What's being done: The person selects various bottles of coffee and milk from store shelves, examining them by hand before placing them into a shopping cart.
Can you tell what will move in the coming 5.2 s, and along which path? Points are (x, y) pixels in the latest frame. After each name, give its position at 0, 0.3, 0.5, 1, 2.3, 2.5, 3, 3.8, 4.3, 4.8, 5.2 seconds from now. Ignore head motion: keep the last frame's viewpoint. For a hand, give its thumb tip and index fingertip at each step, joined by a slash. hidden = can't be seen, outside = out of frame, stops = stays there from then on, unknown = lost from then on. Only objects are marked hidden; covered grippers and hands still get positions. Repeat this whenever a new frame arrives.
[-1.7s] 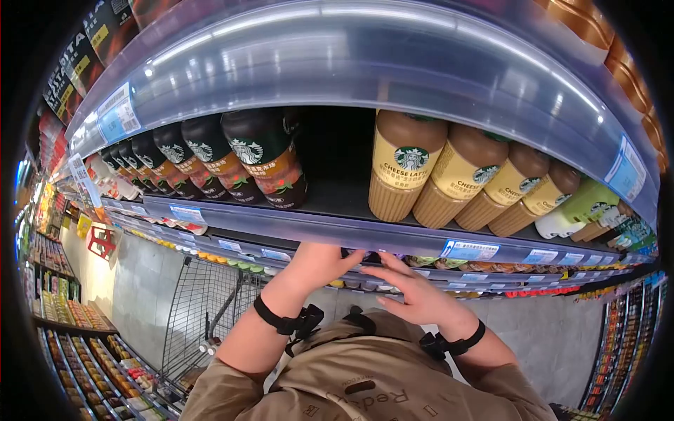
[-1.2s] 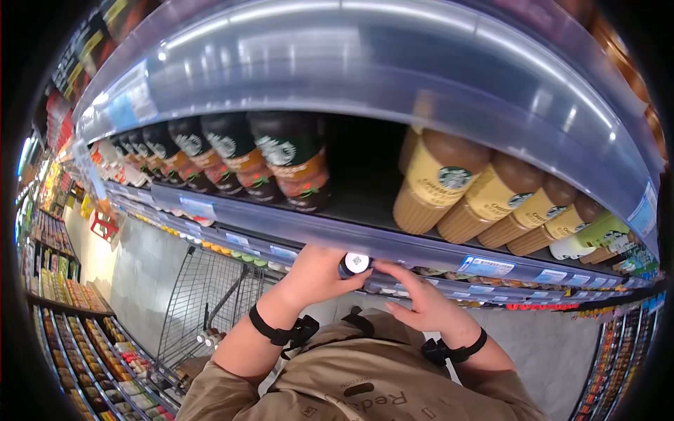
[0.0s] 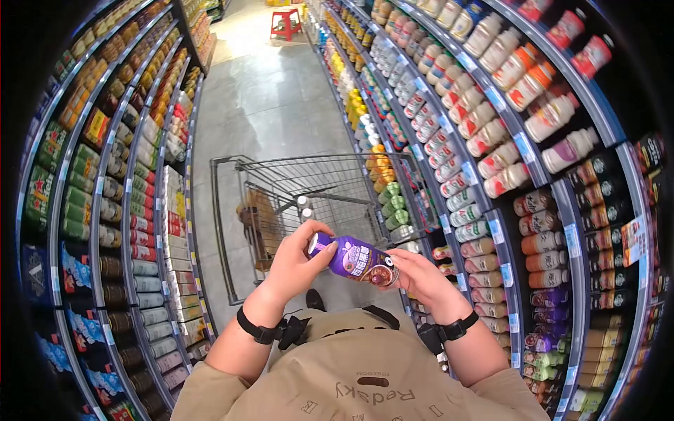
purple drink bottle: (356, 260) (327, 252) (326, 246) (325, 217) (325, 233) stops
left hand: (335, 246)/(330, 237) (310, 246)/(306, 236) (317, 236)/(312, 228) (327, 208)/(319, 206) (321, 222)/(316, 220) (307, 225)/(305, 223) (298, 253)/(299, 250) (474, 291)/(477, 286) (548, 348)/(550, 341) (548, 352)/(553, 345) (544, 334)/(551, 324)
right hand: (393, 257)/(379, 255) (360, 248)/(351, 241) (354, 244)/(348, 239) (341, 214)/(335, 215) (372, 212)/(368, 214) (394, 226)/(389, 224) (438, 312)/(433, 304) (497, 369)/(501, 360) (536, 381)/(553, 366) (536, 368)/(549, 352) (525, 357)/(530, 336)

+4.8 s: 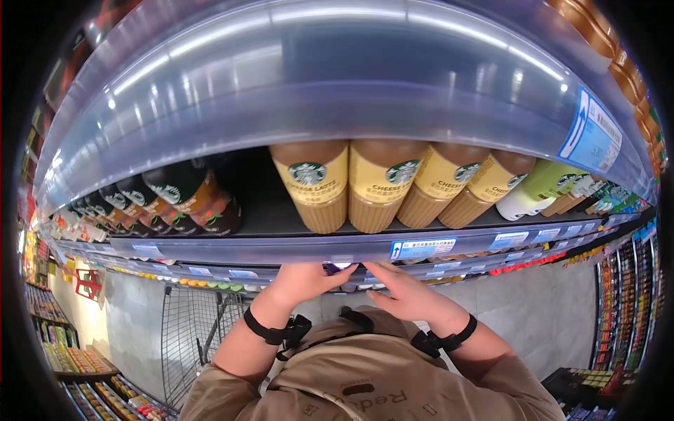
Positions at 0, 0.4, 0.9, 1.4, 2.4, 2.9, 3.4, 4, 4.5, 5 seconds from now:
purple drink bottle: (339, 267) (304, 295) (228, 384) outside (218, 368) (223, 365) stops
left hand: (351, 269)/(347, 250) (286, 301)/(274, 283) (185, 402)/(183, 399) outside (194, 370)/(194, 371) (209, 365)/(208, 367) (207, 365)/(207, 369) (194, 411)/(194, 408) (194, 412)/(193, 407) (224, 357)/(222, 346)
right hand: (370, 298)/(362, 256) (321, 329)/(308, 293) (234, 401)/(224, 385) outside (199, 364)/(205, 359) (206, 372)/(210, 367) (204, 361)/(210, 356) (198, 356)/(201, 354) (247, 368)/(246, 361) (359, 337)/(351, 327)

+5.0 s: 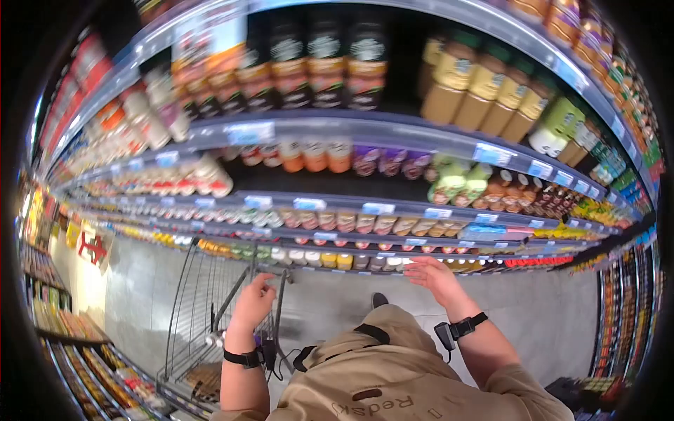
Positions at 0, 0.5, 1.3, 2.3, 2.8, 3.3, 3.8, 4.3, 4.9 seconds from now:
light green drink bottle: (447, 183) (447, 183) (441, 193) (239, 379) (223, 365) (211, 333) (220, 329) stops
left hand: (274, 289)/(272, 278) (452, 187)/(441, 179) (452, 182)/(438, 170) (211, 399)/(210, 396) (196, 374)/(197, 376) (198, 332)/(198, 336) (213, 327)/(212, 332) (207, 332)/(208, 337) (204, 392)/(205, 390)
right hand: (422, 266)/(412, 259) (491, 232)/(482, 213) (463, 207)/(450, 172) (229, 365)/(230, 367) (214, 350)/(216, 349) (209, 329)/(211, 327) (215, 326)/(215, 325) (214, 311)/(217, 309) (247, 312)/(239, 307)

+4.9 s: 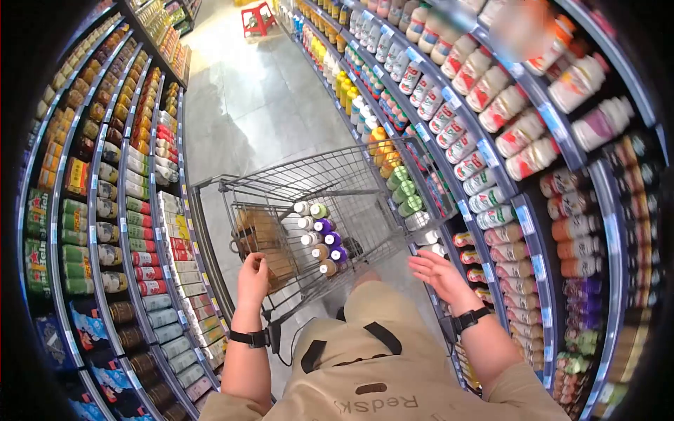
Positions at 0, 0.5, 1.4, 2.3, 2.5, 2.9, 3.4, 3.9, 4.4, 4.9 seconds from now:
light green drink bottle: (570, 366) (570, 366) (570, 366) (572, 367) (567, 356) (518, 349) (384, 361) (347, 294) (346, 239) (348, 237)
left hand: (265, 260)/(266, 256) (307, 294)/(307, 288) (555, 353)/(558, 345) (578, 372)/(586, 363) (581, 363)/(586, 351) (536, 352)/(530, 345) (360, 384)/(354, 371) (331, 305)/(323, 290) (347, 236)/(337, 234) (350, 241)/(339, 239)
right hand: (428, 271)/(417, 251) (486, 351)/(482, 337) (549, 402)/(564, 387) (565, 388)/(582, 369) (561, 373)/(574, 348) (521, 370)/(516, 351) (409, 359)/(394, 350) (368, 279)/(359, 275) (349, 234)/(346, 233) (350, 241)/(349, 240)

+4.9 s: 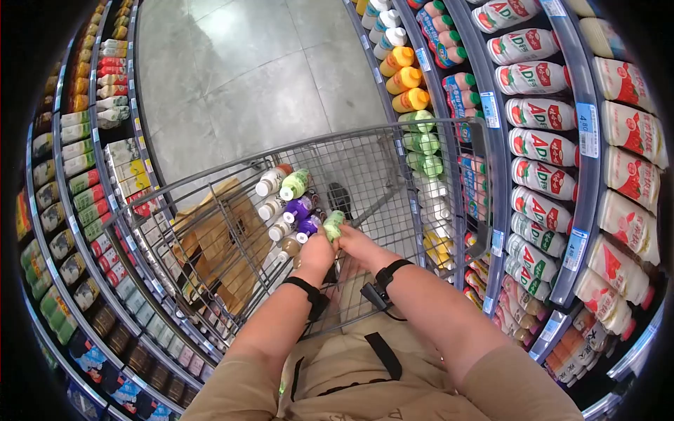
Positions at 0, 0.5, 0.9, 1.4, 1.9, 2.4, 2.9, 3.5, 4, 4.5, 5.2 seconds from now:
brown coffee bottle: (504, 408) (504, 408) (504, 408) (504, 408) (504, 408) (503, 410) (499, 411) outside outside (315, 380) (324, 216)
left hand: (336, 241)/(321, 230) (302, 269)/(295, 259) (251, 353)/(247, 340) (317, 405)/(317, 392) (468, 411)/(476, 403) outside outside outside outside outside/(287, 415) (327, 218)/(315, 208)
right hand: (336, 244)/(335, 229) (368, 244)/(367, 229) (448, 345)/(451, 331) (436, 392)/(439, 386) (463, 416)/(470, 414) outside outside outside outside (341, 393)/(328, 369) (334, 229)/(333, 209)

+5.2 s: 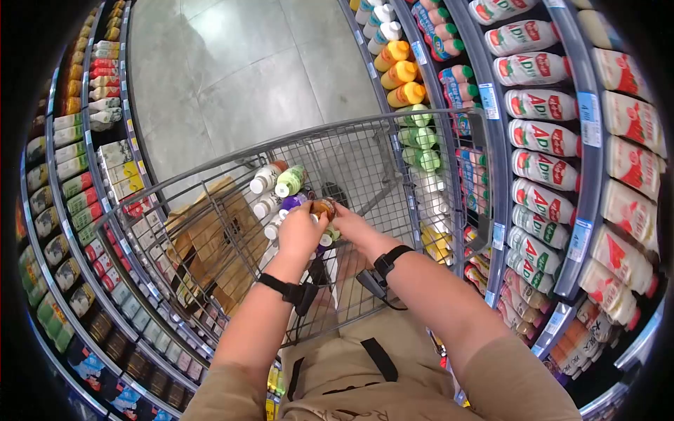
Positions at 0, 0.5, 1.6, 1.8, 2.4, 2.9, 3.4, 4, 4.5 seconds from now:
brown coffee bottle: (504, 411) (504, 411) (504, 411) (504, 411) (504, 411) (504, 412) (502, 417) outside outside
left hand: (325, 214)/(311, 204) (324, 217)/(310, 203) (380, 420)/(389, 415) outside/(440, 416) outside outside/(507, 420) outside outside outside
right hand: (332, 225)/(330, 205) (331, 222)/(328, 204) (454, 416)/(455, 408) (466, 420)/(470, 414) outside outside outside outside outside

